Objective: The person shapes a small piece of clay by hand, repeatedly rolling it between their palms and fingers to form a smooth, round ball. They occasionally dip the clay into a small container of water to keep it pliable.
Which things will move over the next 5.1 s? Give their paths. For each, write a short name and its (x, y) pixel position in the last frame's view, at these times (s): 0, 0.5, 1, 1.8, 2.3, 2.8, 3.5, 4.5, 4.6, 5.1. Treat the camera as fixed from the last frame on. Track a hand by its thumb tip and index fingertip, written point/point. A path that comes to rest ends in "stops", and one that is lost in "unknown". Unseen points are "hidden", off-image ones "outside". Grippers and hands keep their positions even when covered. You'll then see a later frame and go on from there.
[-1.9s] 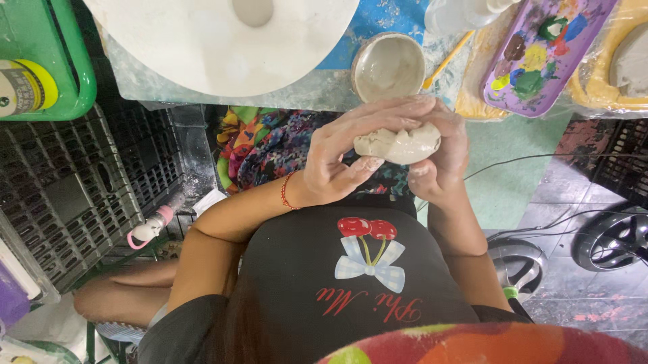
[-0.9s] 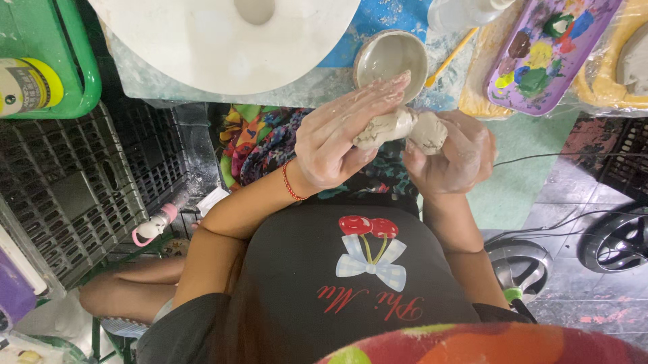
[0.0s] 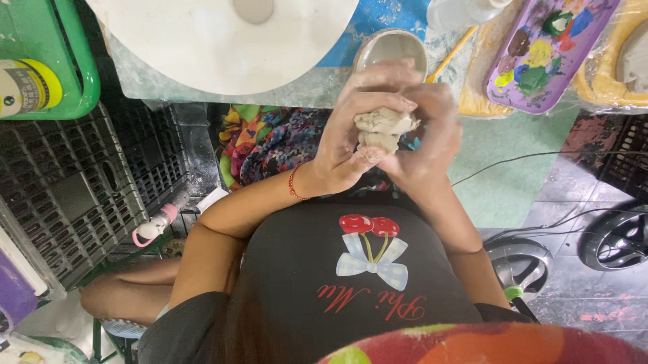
large lump of grey clay: (383, 129) (361, 136) (364, 136) (332, 91) (337, 100) (353, 100) (386, 79) stops
left hand: (374, 153)/(395, 106) (373, 143)/(369, 122) (388, 165)/(384, 79) (331, 20)/(351, 6) (326, 29)/(339, 90) (365, 36)/(357, 86) (383, 46)/(416, 31) (256, 88)/(242, 90) (114, 79)/(150, 32) (50, 90)/outside
right hand: (358, 148)/(411, 93) (363, 130)/(381, 115) (376, 126)/(394, 121) (455, 93)/(490, 81) (434, 98)/(482, 80) (426, 108)/(486, 80) (434, 85)/(433, 68) (354, 98)/(368, 70) (310, 86)/(313, 47) (236, 69)/(232, 15)

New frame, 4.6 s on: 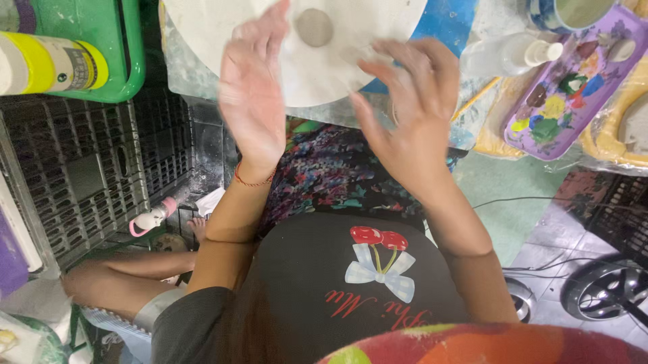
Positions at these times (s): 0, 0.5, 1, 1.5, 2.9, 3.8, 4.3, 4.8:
small grey clay disc: (314, 27) (314, 27) (325, 113) (352, 122) (348, 145) (363, 129) (345, 120) (348, 147)
left hand: (211, 67)/(246, 33) (131, 67)/outside (260, 16)/outside (284, 38)/outside (277, 37)/outside (309, 31)/outside (341, 38)/outside (344, 70)/(387, 27)
right hand: (360, 100)/(374, 67) (300, 75)/(313, 30) (309, 142)/(363, 38) (408, 27)/outside (337, 184)/(360, 123) (348, 131)/(368, 126) (397, 180)/(413, 93) (367, 59)/outside

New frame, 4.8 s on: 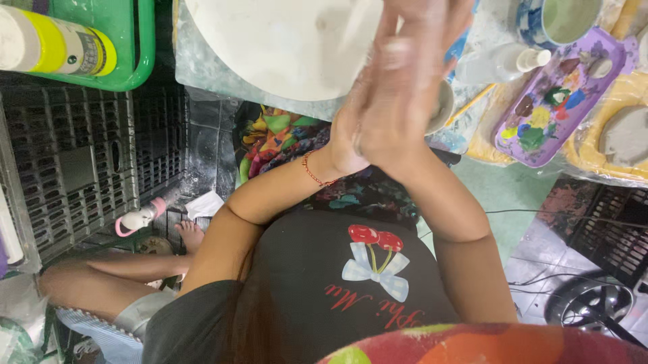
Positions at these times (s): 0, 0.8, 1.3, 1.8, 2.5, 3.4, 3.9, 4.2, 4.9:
small grey clay disc: (358, 143) (387, 146) (389, 144) (388, 121) (378, 149) (373, 137) (370, 132) (379, 124) (380, 134)
left hand: (364, 64)/(402, 27) (384, 73)/(411, 11) (373, 72)/(417, 31) (353, 53)/(394, 17) (351, 42)/outside (372, 65)/(412, 24) (355, 49)/(415, 15) (324, 60)/(381, 11) (378, 102)/(446, 44)
right hand: (388, 54)/outside (470, 64)/(506, 17) (457, 65)/(464, 11) (375, 128)/(409, 108) (380, 129)/(438, 72) (363, 75)/(399, 21) (446, 120)/(436, 83) (377, 124)/(382, 119) (389, 105)/(414, 60)

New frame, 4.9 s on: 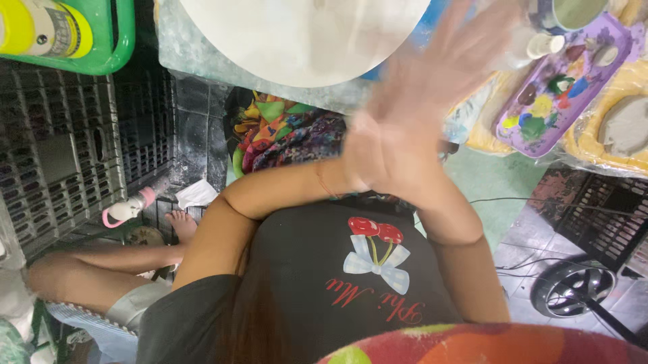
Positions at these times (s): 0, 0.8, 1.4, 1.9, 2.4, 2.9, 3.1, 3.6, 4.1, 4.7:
small grey clay disc: (381, 121) (382, 132) (387, 141) (431, 128) (439, 132) (437, 108) (433, 78) (429, 96) (424, 94) (421, 96)
clear spray bottle: (529, 48) (529, 48) (529, 48) (529, 48) (529, 48) (529, 48) (511, 43) (487, 137) (491, 149) (527, 142)
left hand: (381, 86)/(454, 24) (372, 46)/(432, 22) (365, 25)/(456, 15) (423, 146)/(440, 115) (431, 143)/(445, 116) (433, 119)/(450, 94) (428, 90)/(440, 72) (427, 104)/(440, 86) (422, 102)/(435, 84) (419, 107)/(431, 89)
right hand: (392, 90)/(418, 41) (458, 90)/(397, 31) (371, 150)/(390, 124) (437, 130)/(441, 114) (457, 165)/(447, 124) (508, 75)/(593, 53) (479, 56)/(543, 27) (445, 141)/(506, 106) (448, 141)/(484, 136) (488, 125)/(535, 128)

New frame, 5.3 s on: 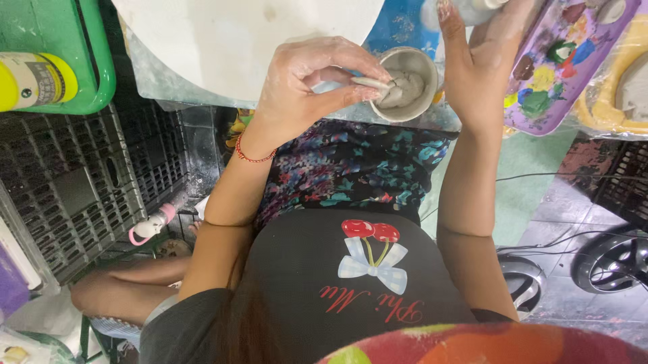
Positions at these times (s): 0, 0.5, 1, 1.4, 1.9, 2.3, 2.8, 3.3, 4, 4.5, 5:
small grey clay disc: (371, 83) (373, 63) (375, 58) (365, 57) (358, 60) (359, 61) (368, 57) (363, 69) (376, 61) (373, 64) (379, 55)
clear spray bottle: (461, 10) (429, 17) stops
left hand: (370, 94)/(377, 72) (375, 76)/(379, 55) (371, 71)/(368, 50) (369, 67)/(371, 41) (368, 63)/(369, 38) (367, 62)/(370, 38) (372, 61)/(372, 38) (375, 76)/(367, 26) (381, 75)/(384, 43) (380, 70)/(386, 41) (377, 68)/(385, 39)
right hand: (447, 27)/outside (386, 134)/(400, 81) (372, 108)/(401, 60) (357, 108)/(365, 63) (359, 108)/(377, 52) (343, 114)/(370, 65) (346, 124)/(360, 73) (363, 85)/(378, 58) (357, 122)/(370, 77) (372, 123)/(384, 66) (358, 127)/(369, 65)

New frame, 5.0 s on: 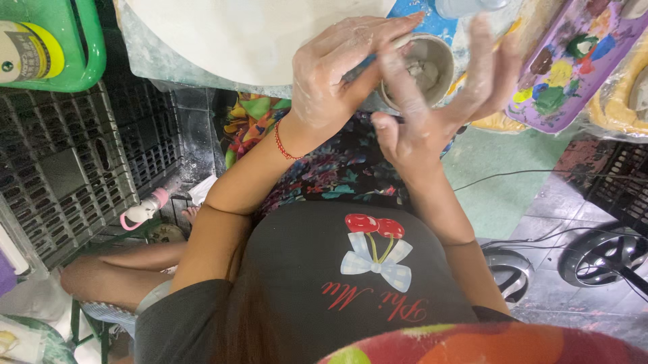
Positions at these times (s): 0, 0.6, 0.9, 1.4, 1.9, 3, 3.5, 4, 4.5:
small grey clay disc: (400, 42) (389, 58) (386, 62) (381, 75) (390, 59) (397, 47) (388, 53) (395, 48) (381, 56)
left hand: (397, 57)/(408, 24) (390, 65)/(401, 40) (392, 71)/(401, 48) (396, 93)/(399, 70) (396, 70)/(400, 42) (393, 58)/(400, 31) (389, 58)/(396, 34) (391, 56)/(398, 33) (389, 67)/(371, 3)
right hand: (372, 119)/(385, 53) (388, 72)/(410, 45) (386, 88)/(423, 46) (389, 81)/(409, 63) (408, 103)/(416, 50) (360, 126)/(394, 59) (383, 120)/(414, 46) (358, 127)/(397, 50) (402, 86)/(440, 48)

